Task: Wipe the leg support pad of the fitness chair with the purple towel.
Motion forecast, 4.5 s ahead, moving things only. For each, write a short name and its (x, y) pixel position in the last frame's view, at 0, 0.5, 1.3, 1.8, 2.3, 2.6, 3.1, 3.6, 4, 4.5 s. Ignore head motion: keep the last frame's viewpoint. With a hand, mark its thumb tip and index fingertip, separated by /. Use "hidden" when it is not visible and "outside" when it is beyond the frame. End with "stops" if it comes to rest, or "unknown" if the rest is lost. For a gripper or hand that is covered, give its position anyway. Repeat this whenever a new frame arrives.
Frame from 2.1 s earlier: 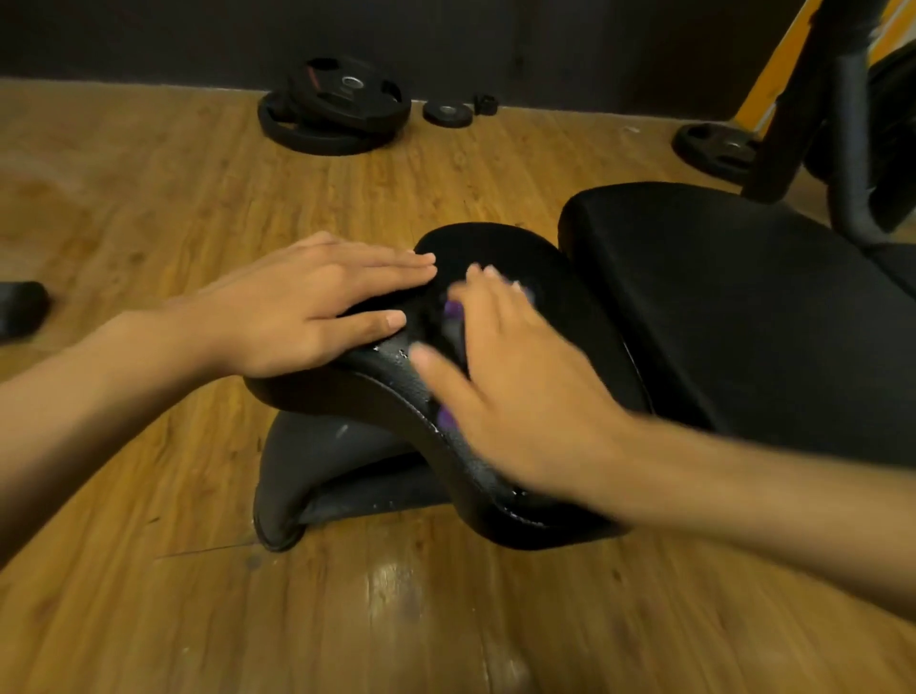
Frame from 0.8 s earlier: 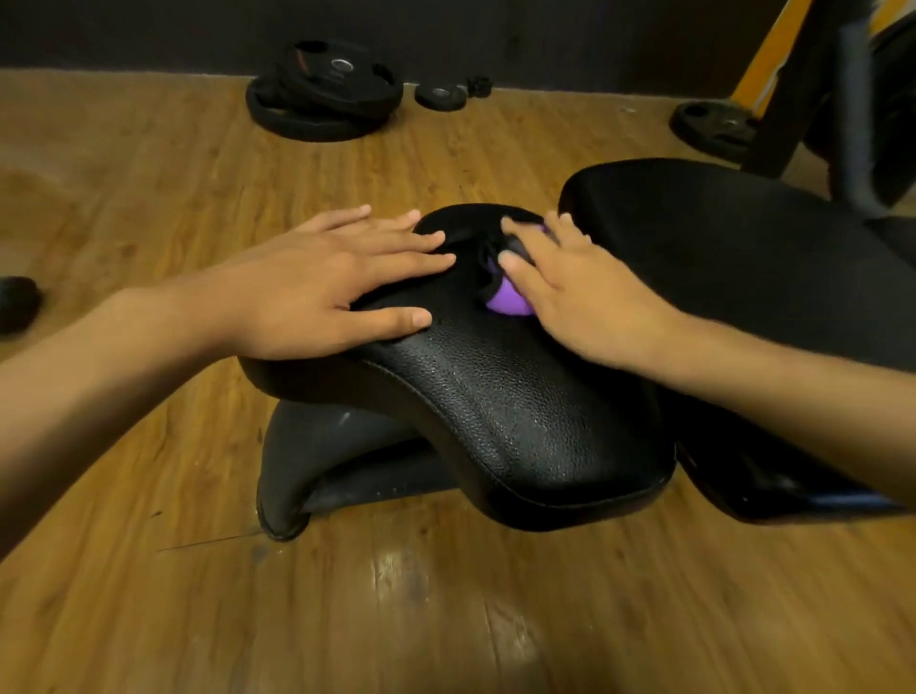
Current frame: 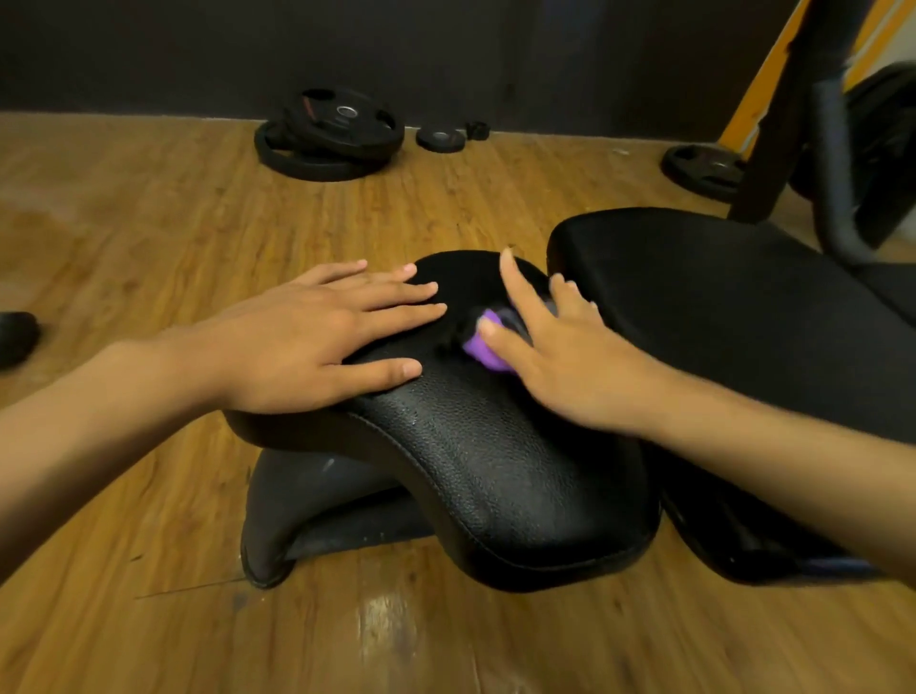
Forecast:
purple and gray towel: (491, 341) (538, 393) (492, 274) (435, 400) (417, 456) (507, 512) (497, 513) (461, 513) (516, 533) (600, 527)
left hand: (416, 358)/(448, 298) (415, 360)/(451, 303) (415, 361)/(450, 303) (404, 344)/(443, 303) (412, 352)/(444, 306) (418, 387)/(443, 304) (422, 385)/(444, 306) (426, 378)/(445, 302) (426, 378)/(447, 302) (428, 358)/(448, 309)
right hand: (478, 314)/(487, 256) (518, 394)/(510, 288) (478, 271)/(469, 239) (418, 484)/(364, 413) (428, 542)/(404, 519) (529, 563)/(466, 537) (512, 585)/(461, 546) (479, 573)/(444, 536) (533, 590)/(480, 564) (606, 554)/(553, 525)

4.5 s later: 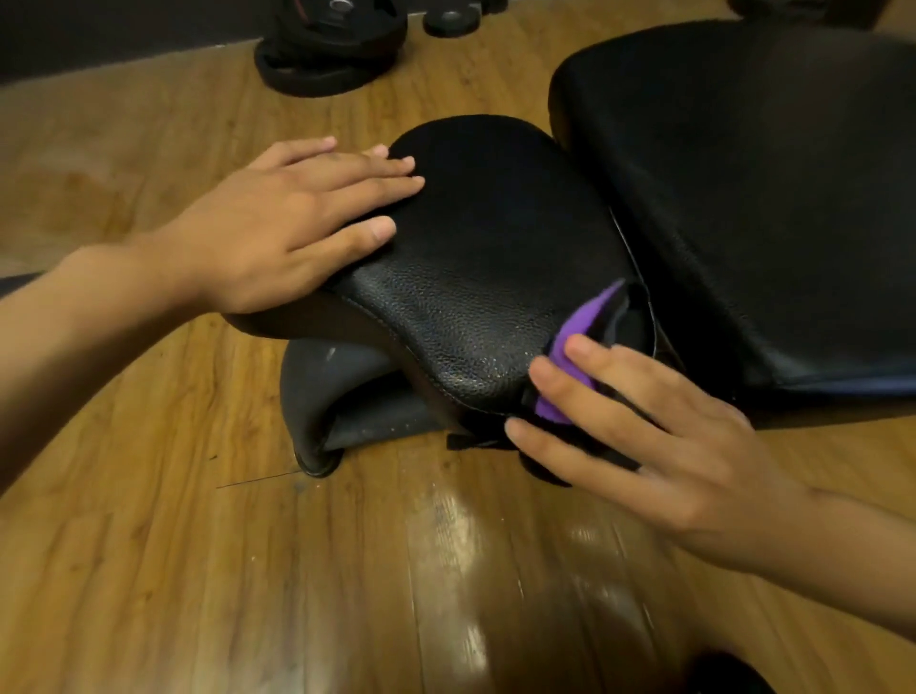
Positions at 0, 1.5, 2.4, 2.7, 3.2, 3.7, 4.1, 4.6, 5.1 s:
purple and gray towel: (580, 375) (584, 346) (514, 398) (387, 422) (354, 373) (367, 379) (369, 388) (343, 393) (306, 388)
left hand: (387, 219)/(417, 173) (384, 224)/(414, 175) (380, 227)/(409, 176) (387, 230)/(414, 188) (359, 237)/(412, 183) (375, 232)/(419, 179) (362, 236)/(415, 180) (356, 245)/(415, 187) (346, 265)/(417, 197)
right hand: (590, 402)/(528, 375) (593, 412)/(525, 386) (504, 484)/(449, 356) (413, 428)/(336, 383) (378, 389)/(338, 322) (387, 387)/(346, 328) (375, 378)/(336, 322) (338, 375)/(295, 319) (317, 401)/(259, 330)

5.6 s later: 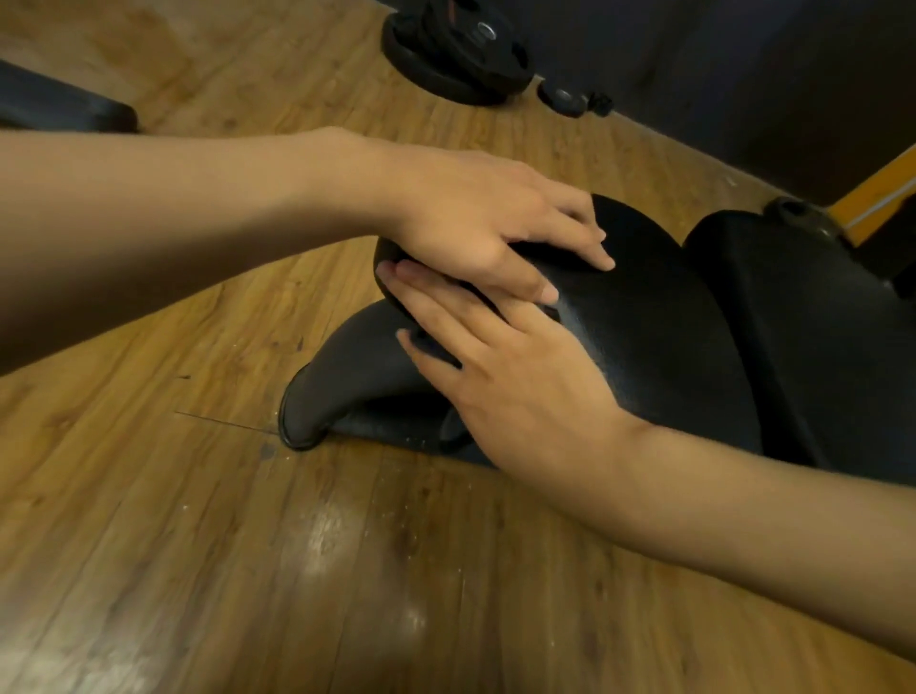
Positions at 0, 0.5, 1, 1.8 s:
purple and gray towel: (441, 358) (468, 394) (538, 362) (493, 324)
right hand: (449, 375)/(402, 295) (468, 411)/(449, 356) (512, 426)/(502, 420) (467, 376)/(460, 371)

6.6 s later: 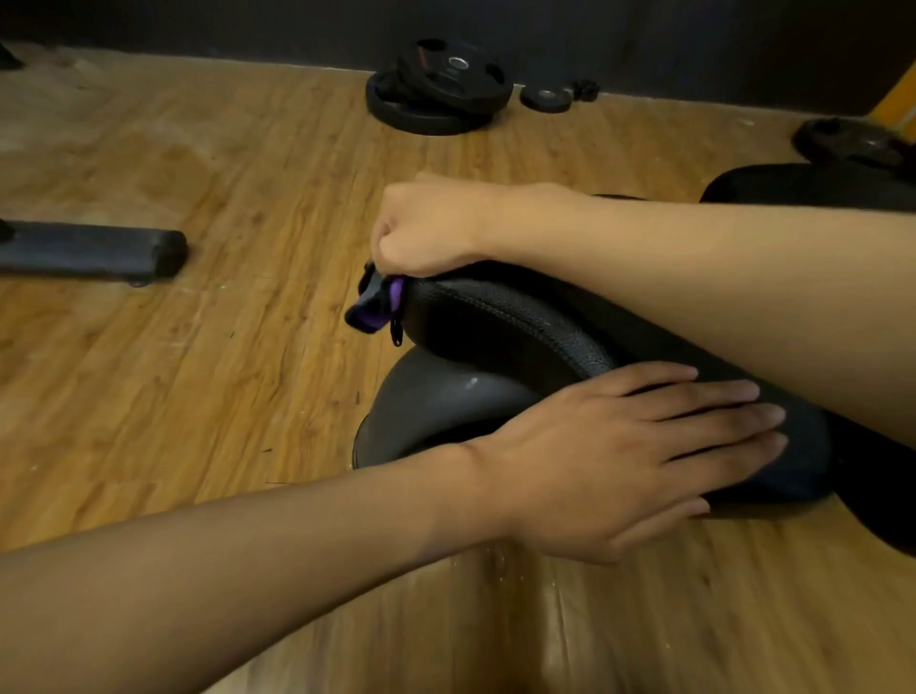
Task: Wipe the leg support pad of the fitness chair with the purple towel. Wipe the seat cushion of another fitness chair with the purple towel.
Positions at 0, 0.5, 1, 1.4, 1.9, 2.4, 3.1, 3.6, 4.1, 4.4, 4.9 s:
purple and gray towel: hidden hidden (579, 245) outside hidden hidden hidden hidden hidden hidden hidden
left hand: (699, 482)/(761, 416) (701, 482)/(762, 414) (678, 474)/(717, 414) outside/(858, 120) unknown

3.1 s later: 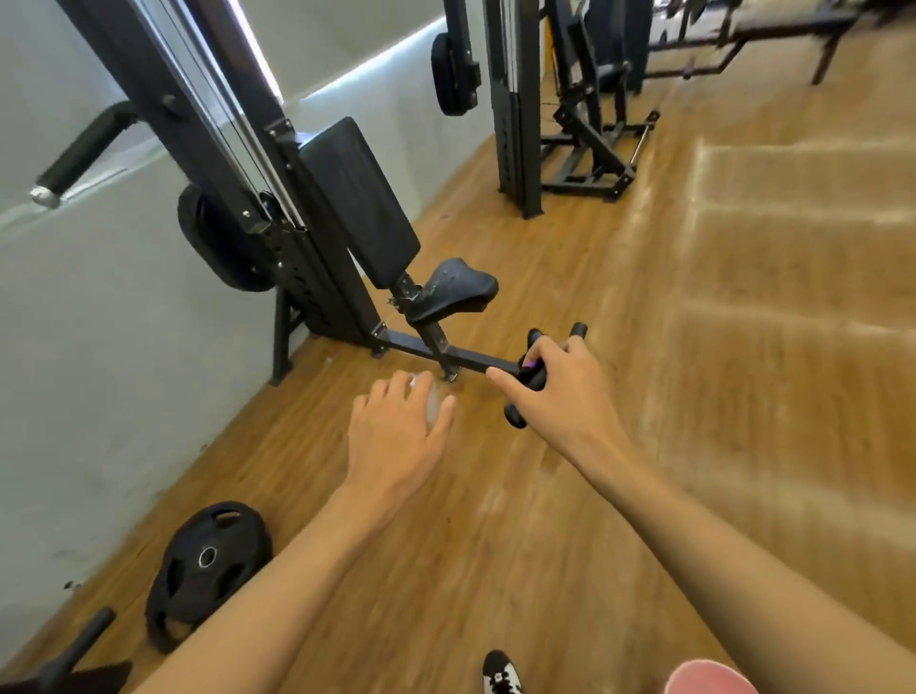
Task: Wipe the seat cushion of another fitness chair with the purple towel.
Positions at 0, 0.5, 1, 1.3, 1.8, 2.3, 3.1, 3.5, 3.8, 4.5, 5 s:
purple and gray towel: (531, 372) (522, 234) (484, 228) (472, 256) (469, 270) (461, 271) (458, 271) (447, 262) (461, 273) (459, 274) (448, 256)
left hand: (453, 393)/(434, 379) (471, 247)/(458, 251) (447, 226)/(437, 234) (440, 256)/(436, 261) (450, 272)/(443, 269) (443, 283)/(437, 278) stops
right hand: (488, 366)/(527, 376) (495, 236)/(517, 243) (472, 228)/(482, 229) (472, 254)/(470, 253) (473, 271)/(470, 263) (464, 278)/(459, 269) (462, 272)/(459, 269) (436, 268)/(439, 264) (461, 276)/(459, 271) (457, 278)/(453, 270) (443, 264)/(437, 260)

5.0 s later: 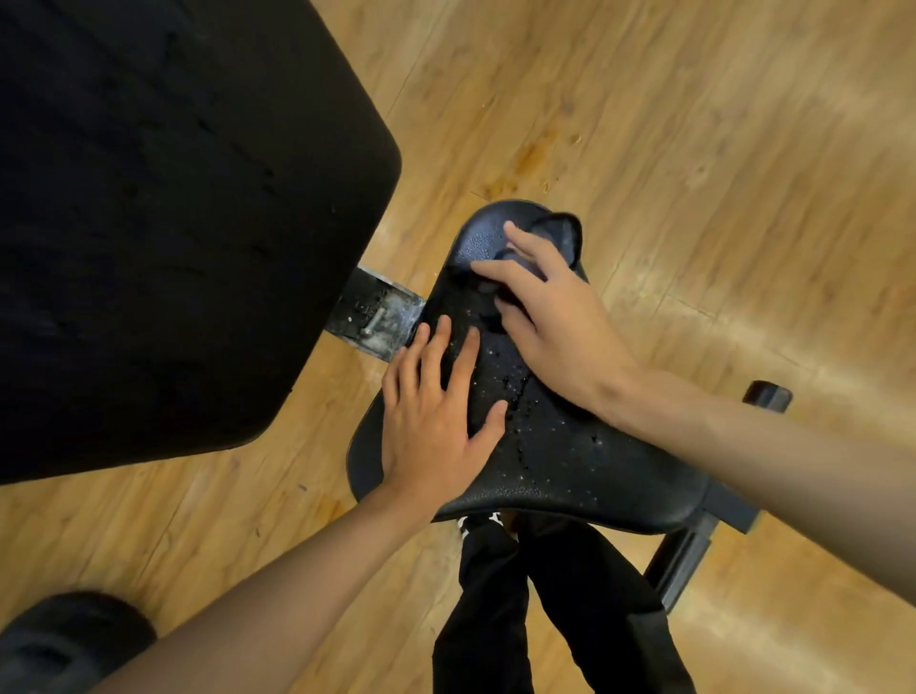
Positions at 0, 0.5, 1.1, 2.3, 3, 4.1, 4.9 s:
purple and gray towel: (532, 258) (479, 251) (472, 265) (566, 277) (564, 249) (505, 213) (567, 248)
left hand: (493, 392)/(464, 330) (492, 393)/(464, 330) (492, 394)/(451, 330) (505, 390)/(451, 325) (509, 401)/(450, 327) (510, 402)/(448, 332) (507, 395)/(446, 331)
right hand: (506, 301)/(479, 259) (466, 282)/(454, 236) (460, 294)/(446, 254) (547, 298)/(554, 231) (541, 275)/(555, 209) (484, 213)/(479, 190) (537, 266)/(534, 208)

